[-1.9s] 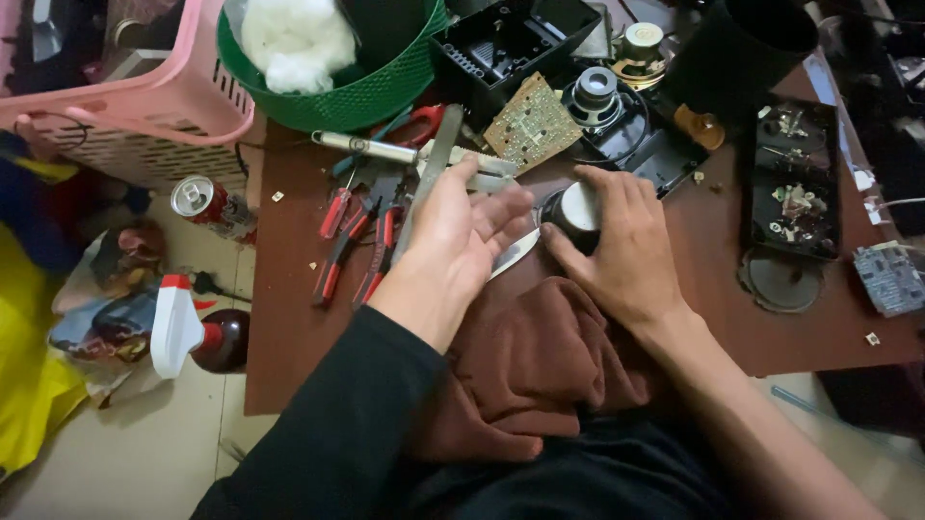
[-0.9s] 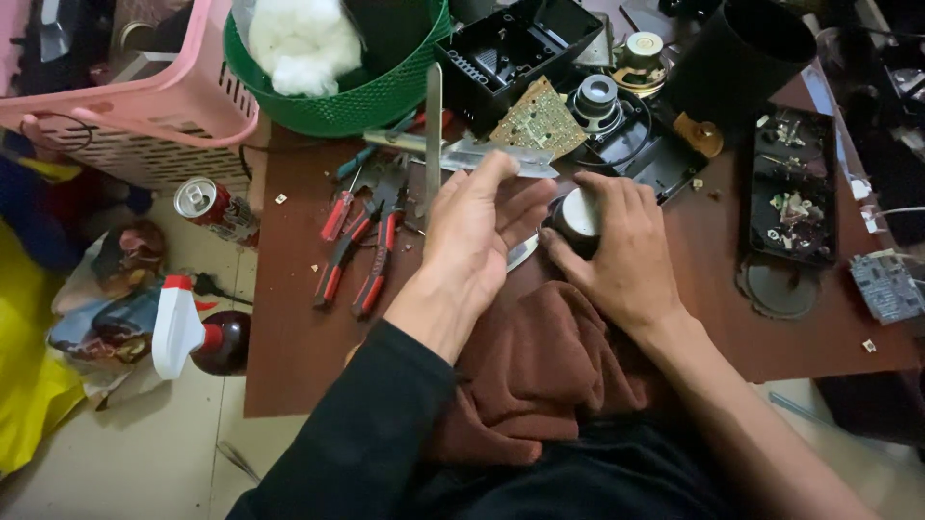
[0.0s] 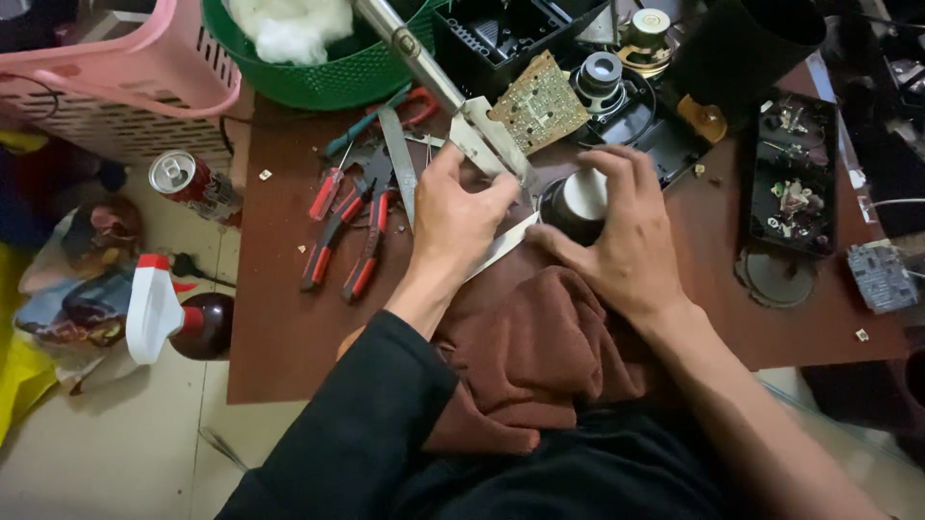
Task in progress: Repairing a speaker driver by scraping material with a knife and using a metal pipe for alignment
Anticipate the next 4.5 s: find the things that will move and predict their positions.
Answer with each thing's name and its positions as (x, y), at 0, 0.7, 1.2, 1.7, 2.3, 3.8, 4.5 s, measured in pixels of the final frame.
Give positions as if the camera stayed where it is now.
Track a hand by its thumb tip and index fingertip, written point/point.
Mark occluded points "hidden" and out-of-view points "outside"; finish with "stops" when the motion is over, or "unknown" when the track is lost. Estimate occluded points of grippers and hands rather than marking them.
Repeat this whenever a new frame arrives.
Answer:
metal-handled knife: (452, 101) (467, 107) (469, 102) (474, 100) (476, 96) stops
left hand: (519, 176)/(512, 165) (519, 197)/(516, 170) (526, 189)/(520, 162) (527, 174)/(513, 156) stops
right hand: (532, 230)/(584, 159) (552, 226)/(584, 158) stops

